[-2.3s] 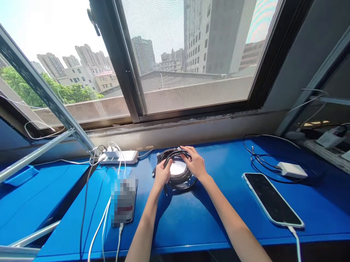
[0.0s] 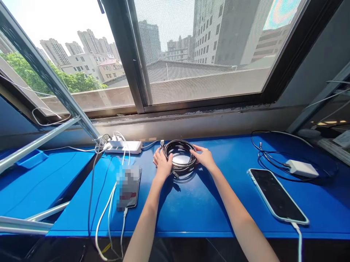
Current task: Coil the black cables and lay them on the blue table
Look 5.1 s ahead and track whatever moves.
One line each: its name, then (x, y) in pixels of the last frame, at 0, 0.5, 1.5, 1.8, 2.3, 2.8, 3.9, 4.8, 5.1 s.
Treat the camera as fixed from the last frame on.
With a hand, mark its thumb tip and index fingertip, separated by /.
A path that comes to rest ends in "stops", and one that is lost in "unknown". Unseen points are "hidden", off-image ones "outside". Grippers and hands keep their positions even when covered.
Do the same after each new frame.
bundle of coiled black cables: (180, 159) (180, 159) (180, 159) (180, 159) (180, 159) (180, 159) (180, 159) (196, 158) (211, 157)
left hand: (170, 154)/(165, 148) (164, 156)/(157, 148) (150, 154)/(154, 153) (148, 153)/(152, 149) (153, 151)/(153, 154) (149, 155)/(156, 156) (152, 154)/(158, 157) (180, 158)/(180, 160) (196, 162)/(194, 162)
right hand: (188, 149)/(188, 144) (188, 147)/(188, 146) (203, 143)/(202, 145) (204, 146)/(206, 144) (205, 148)/(206, 144) (203, 151)/(205, 145) (202, 148)/(203, 145) (204, 150)/(204, 144) (218, 147)/(219, 142)

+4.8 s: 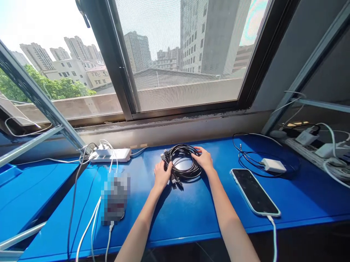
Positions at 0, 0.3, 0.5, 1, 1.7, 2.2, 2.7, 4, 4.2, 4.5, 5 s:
black cable: hidden hidden hidden hidden (203, 150) (174, 169) (154, 156) (170, 155) (169, 153) (167, 150) (166, 147)
bundle of coiled black cables: (184, 163) (197, 161) (204, 158) (206, 159) (202, 158) stops
left hand: (169, 164)/(170, 166) (185, 167)/(183, 167) (192, 163)/(189, 159) (182, 161)/(182, 156) (194, 171)/(195, 164) (195, 172)/(197, 169) (170, 165)/(172, 167) (135, 155)/(138, 157) (130, 158)/(133, 160) (127, 159)/(130, 161) (132, 160)/(132, 162)
right hand: (191, 154)/(191, 148) (204, 151)/(205, 147) (213, 149)/(213, 146) (219, 152)/(218, 149) (215, 142)/(213, 141) (181, 156)/(178, 149) (190, 143)/(186, 144) (189, 140)/(183, 143) (196, 139)/(189, 142) (204, 135)/(194, 137) (206, 136)/(197, 135)

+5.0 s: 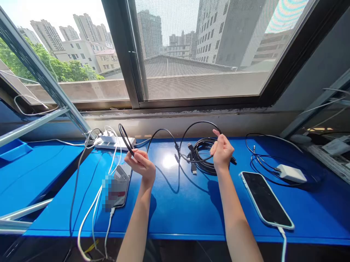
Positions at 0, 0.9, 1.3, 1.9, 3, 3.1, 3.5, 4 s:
black cable: (174, 140) (172, 148) (172, 145) (175, 150) (173, 152) (173, 150) (186, 147) (178, 150)
left hand: (136, 151)/(136, 153) (138, 151)/(137, 151) (151, 156)/(150, 152) (184, 160)/(183, 170) (160, 142)/(155, 157) (159, 140)/(154, 157) (177, 147)/(175, 156) (165, 144)/(162, 158)
right hand: (221, 132)/(209, 131) (222, 134)/(212, 133) (197, 136)/(192, 138) (186, 139)/(183, 138) (181, 148)/(183, 143) (181, 147)/(183, 146) (199, 140)/(203, 159) (186, 145)/(185, 142)

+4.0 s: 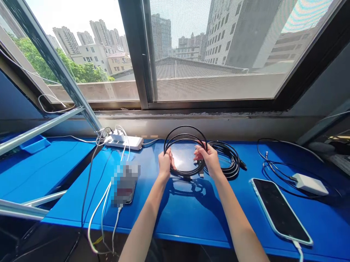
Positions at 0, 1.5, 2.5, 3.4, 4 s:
black cable: (185, 151) (191, 153) (193, 151) (187, 163) (187, 162)
left hand: (172, 145)/(170, 158) (184, 155)/(184, 165) (181, 146)/(180, 147) (168, 139)/(175, 155) (174, 143)/(175, 142)
right hand: (194, 146)/(193, 144) (202, 143)/(199, 140) (204, 141)/(211, 132) (193, 148)/(193, 145) (195, 146)/(190, 142)

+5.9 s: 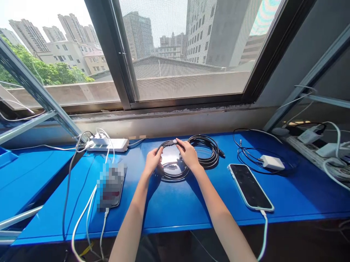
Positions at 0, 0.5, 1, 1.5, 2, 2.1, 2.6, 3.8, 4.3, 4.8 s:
black cable: (172, 160) (165, 154) stops
black cable: hidden hidden hidden hidden hidden hidden (199, 152) (206, 191) (186, 193) (192, 197)
left hand: (165, 145)/(162, 154) (150, 146)/(153, 151) (150, 153)/(148, 148) (148, 150)/(149, 145) (153, 150)/(158, 149) (157, 152)/(161, 152) (174, 163)/(177, 159) (156, 162)/(169, 173) (169, 193)/(172, 195) (113, 208)/(125, 197)
right hand: (176, 145)/(173, 139) (174, 149)/(174, 142) (167, 154)/(171, 142) (177, 147)/(174, 146) (210, 147)/(208, 143) (211, 147)/(209, 144) (209, 145)/(211, 142) (206, 180)/(197, 158) (207, 191)/(194, 172) outside/(305, 231)

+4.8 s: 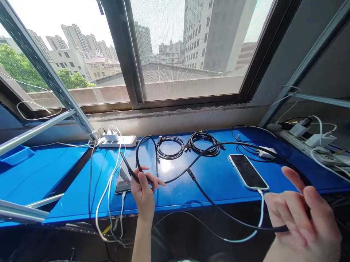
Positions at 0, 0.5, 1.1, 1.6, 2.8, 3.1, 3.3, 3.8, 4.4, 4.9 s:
black cable: (202, 160) (195, 158) (186, 154) (191, 158) (174, 178) (170, 183) (171, 179) (175, 178) (181, 180) (181, 177)
left hand: (142, 172)/(146, 171) (151, 172)/(156, 170) (176, 175)/(185, 171) (167, 172)/(175, 177) (169, 180)/(152, 156) (156, 168)/(160, 165) (152, 164)/(161, 171) (158, 165)/(156, 182) (166, 166)/(159, 185) (168, 166)/(169, 180)
right hand: (300, 183)/(279, 170) (308, 196)/(284, 178) (195, 167)/(181, 167) (215, 159)/(203, 169) (177, 182)/(172, 169) (172, 187)/(163, 176) (176, 178)/(171, 170) (179, 175)/(176, 167) (186, 182)/(184, 159) (187, 172)/(182, 163)

